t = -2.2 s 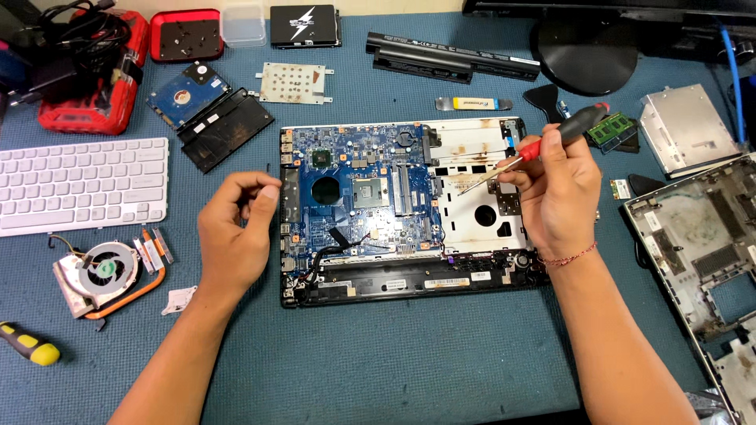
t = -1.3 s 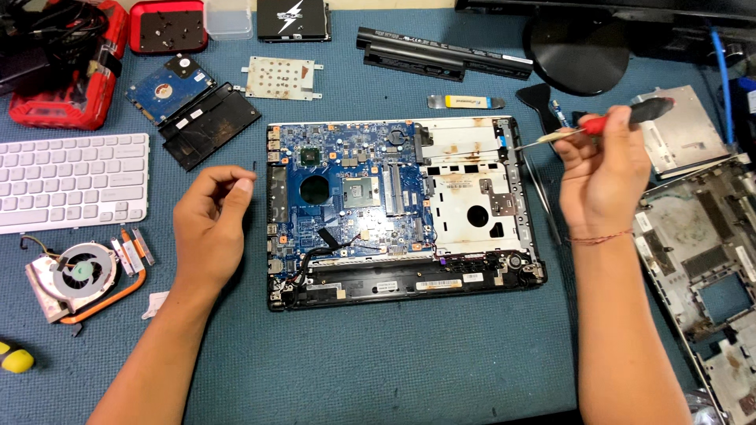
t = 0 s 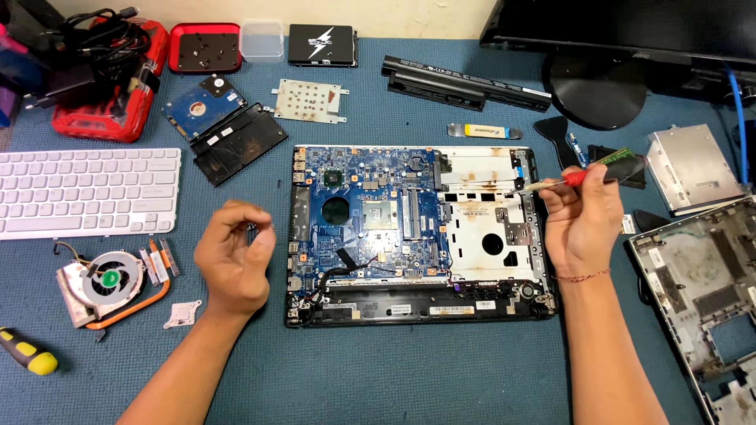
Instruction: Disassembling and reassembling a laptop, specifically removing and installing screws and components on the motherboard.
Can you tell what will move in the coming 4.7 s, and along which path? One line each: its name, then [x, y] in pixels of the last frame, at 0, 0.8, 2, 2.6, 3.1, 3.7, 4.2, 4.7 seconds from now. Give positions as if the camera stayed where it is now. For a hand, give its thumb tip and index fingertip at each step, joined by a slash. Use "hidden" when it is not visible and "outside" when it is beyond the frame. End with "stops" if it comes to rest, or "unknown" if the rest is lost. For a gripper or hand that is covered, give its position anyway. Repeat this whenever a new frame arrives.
red and black screwdriver: [575, 178] [573, 205] [585, 198] [577, 206] [577, 209] [583, 211] [579, 214] [587, 226]
left hand: [264, 231]/[265, 221] [271, 232]/[276, 221] [259, 218]/[266, 214] [292, 237]/[292, 227] [279, 240]/[286, 229] [270, 229]/[281, 221] [265, 226]/[276, 220] [272, 230]/[285, 221]
right hand: [598, 170]/[586, 173] [592, 198]/[586, 193] [606, 192]/[594, 186] [598, 199]/[588, 194] [600, 202]/[589, 193] [608, 205]/[595, 199] [595, 206]/[589, 204] [603, 219]/[593, 211]

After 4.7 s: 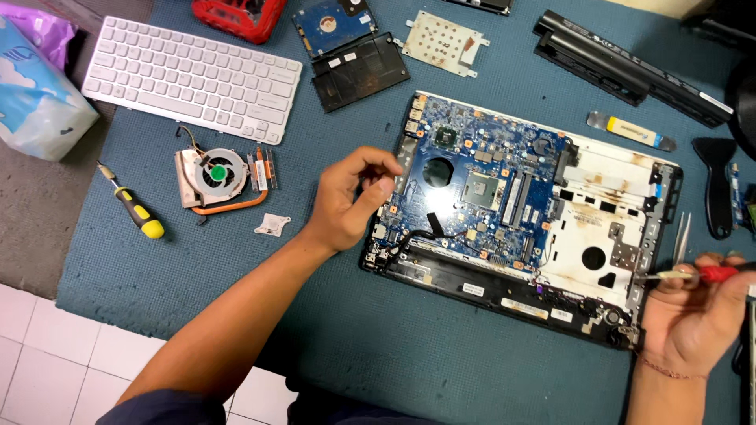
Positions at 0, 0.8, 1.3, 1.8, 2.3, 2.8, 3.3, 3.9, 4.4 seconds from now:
red and black screwdriver: [716, 274] outside [729, 251] [703, 256] [689, 254] [597, 252] [486, 230] stops
left hand: [386, 181]/[398, 174] [395, 198]/[402, 195] [380, 269]/[377, 252] [382, 251]/[380, 254] [381, 249]/[380, 252] [382, 244]/[387, 244] [379, 239]/[380, 242] [374, 236]/[379, 231] [388, 244]/[392, 239]
right hand: [745, 274]/[732, 260] outside [746, 246]/[743, 236] [726, 252]/[722, 239] [714, 256]/[704, 237] [617, 253]/[623, 238] [486, 232]/[497, 216] stops

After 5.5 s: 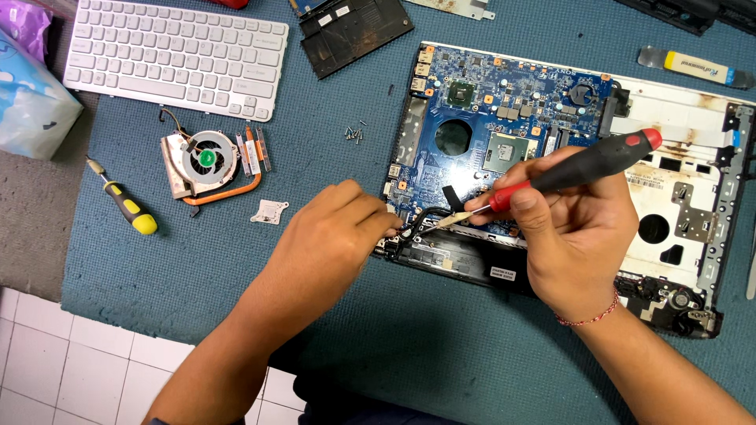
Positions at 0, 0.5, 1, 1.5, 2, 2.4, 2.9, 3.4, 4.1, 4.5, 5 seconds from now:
red and black screwdriver: [520, 192] [519, 192] [517, 193] [518, 193] [524, 191] [525, 189] [544, 210] [534, 213] [339, 193] [292, 205] [288, 196]
cooling fan with copper heat pipe: [213, 162] [213, 162] [213, 162] [213, 162] [213, 162] [213, 162] [213, 162] [213, 162] [213, 162] [193, 166] [186, 166]
left hand: [385, 230]/[394, 221] [387, 229]/[393, 224] [387, 232]/[397, 222] [387, 226]/[387, 238] [390, 243]/[400, 224] [377, 264]/[398, 232] [415, 258]/[413, 254] [459, 251]/[461, 241] [247, 203]/[204, 152] [199, 217]/[184, 140] [191, 214]/[162, 116]
right hand: [522, 192]/[538, 172] [522, 193]/[538, 172] [519, 194]/[535, 173] [518, 194]/[534, 174] [525, 189]/[541, 169] [533, 189]/[550, 167] [556, 210]/[567, 183] [541, 215]/[548, 195] [364, 228]/[352, 190] [321, 241]/[307, 214] [314, 233]/[297, 202]

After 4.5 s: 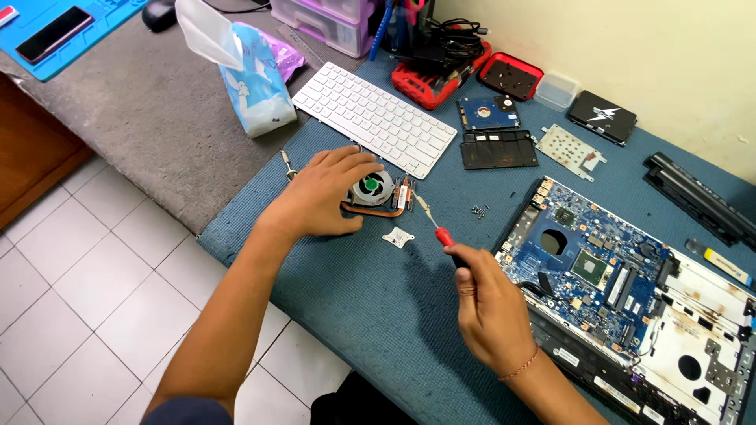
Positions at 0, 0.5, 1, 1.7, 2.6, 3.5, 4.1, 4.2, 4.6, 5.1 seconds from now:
red and black screwdriver: [446, 240] [449, 232] [562, 191] [704, 235] [643, 224] [611, 228] [623, 230] [621, 228] [619, 231] [711, 236]
cooling fan with copper heat pipe: [373, 189] [373, 187] [460, 199] [621, 257] [578, 247] [556, 249] stops
left hand: [358, 223]/[383, 171] [360, 217]/[384, 153] [433, 231]/[477, 160] [579, 302]/[669, 222] [539, 201]/[555, 180] [537, 210]/[551, 192] [532, 259]/[559, 199] [530, 258]/[557, 197] [528, 256]/[553, 188] [538, 246]/[546, 220]
right hand: [462, 271]/[449, 251] [460, 263]/[448, 239] [489, 262]/[522, 208] [613, 300]/[663, 253] [581, 287]/[615, 249] [558, 291]/[587, 246] [570, 289]/[598, 247] [569, 288]/[596, 247] [571, 288]/[598, 249] [691, 279]/[712, 245]

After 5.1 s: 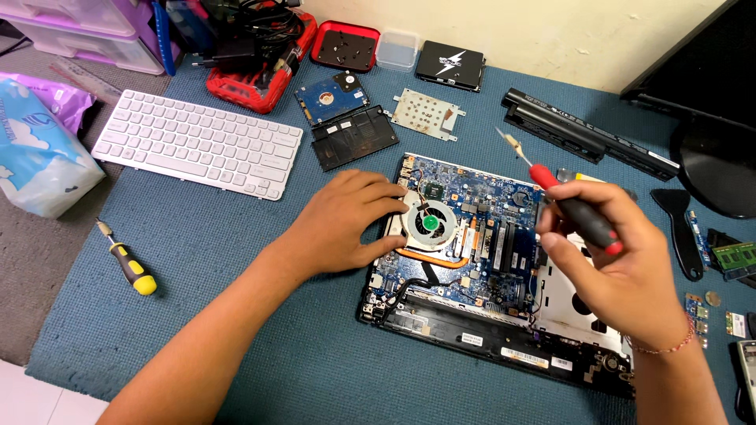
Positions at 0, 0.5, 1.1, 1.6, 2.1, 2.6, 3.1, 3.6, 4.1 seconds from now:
red and black screwdriver: [550, 187] [572, 187] stops
left hand: [405, 240]/[408, 208] [408, 174]/[410, 168] [412, 176]/[415, 174] stops
right hand: [545, 237]/[553, 196] [570, 235]/[578, 201] [580, 231]/[587, 201] [579, 232]/[586, 203] [572, 236]/[579, 205] stops

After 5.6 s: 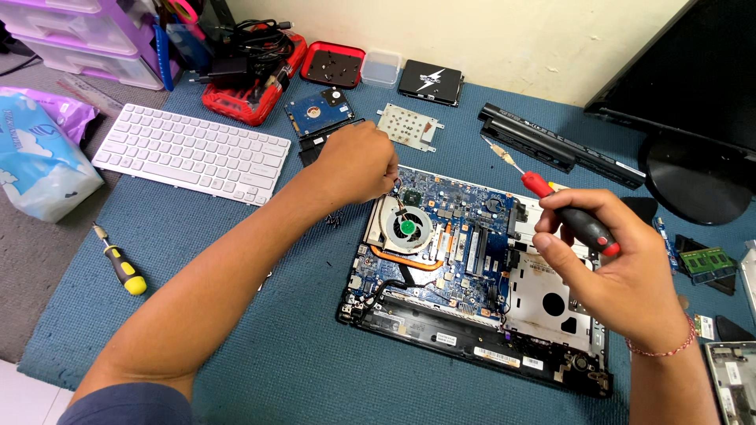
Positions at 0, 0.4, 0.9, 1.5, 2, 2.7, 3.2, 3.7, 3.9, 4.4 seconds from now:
red and black screwdriver: [543, 191] [545, 191] [529, 199] [520, 197] [502, 227] [499, 221] [478, 230] [464, 239] [463, 234] [447, 236]
left hand: [388, 178]/[385, 182] [392, 175]/[385, 177] [382, 167]/[386, 169] [431, 223]/[431, 204] [430, 233]/[428, 227] [423, 255]/[433, 216] [422, 255]/[433, 215] [439, 228]/[446, 196] [486, 237]/[482, 213] [434, 218]/[496, 232]
right hand: [540, 238]/[546, 207] [542, 239]/[547, 209] [528, 239]/[531, 211] [526, 187]/[525, 180] [503, 227]/[510, 207] [509, 224]/[515, 206] [480, 237]/[487, 216] [447, 250]/[465, 227] [453, 242]/[472, 234] [447, 247]/[451, 233]

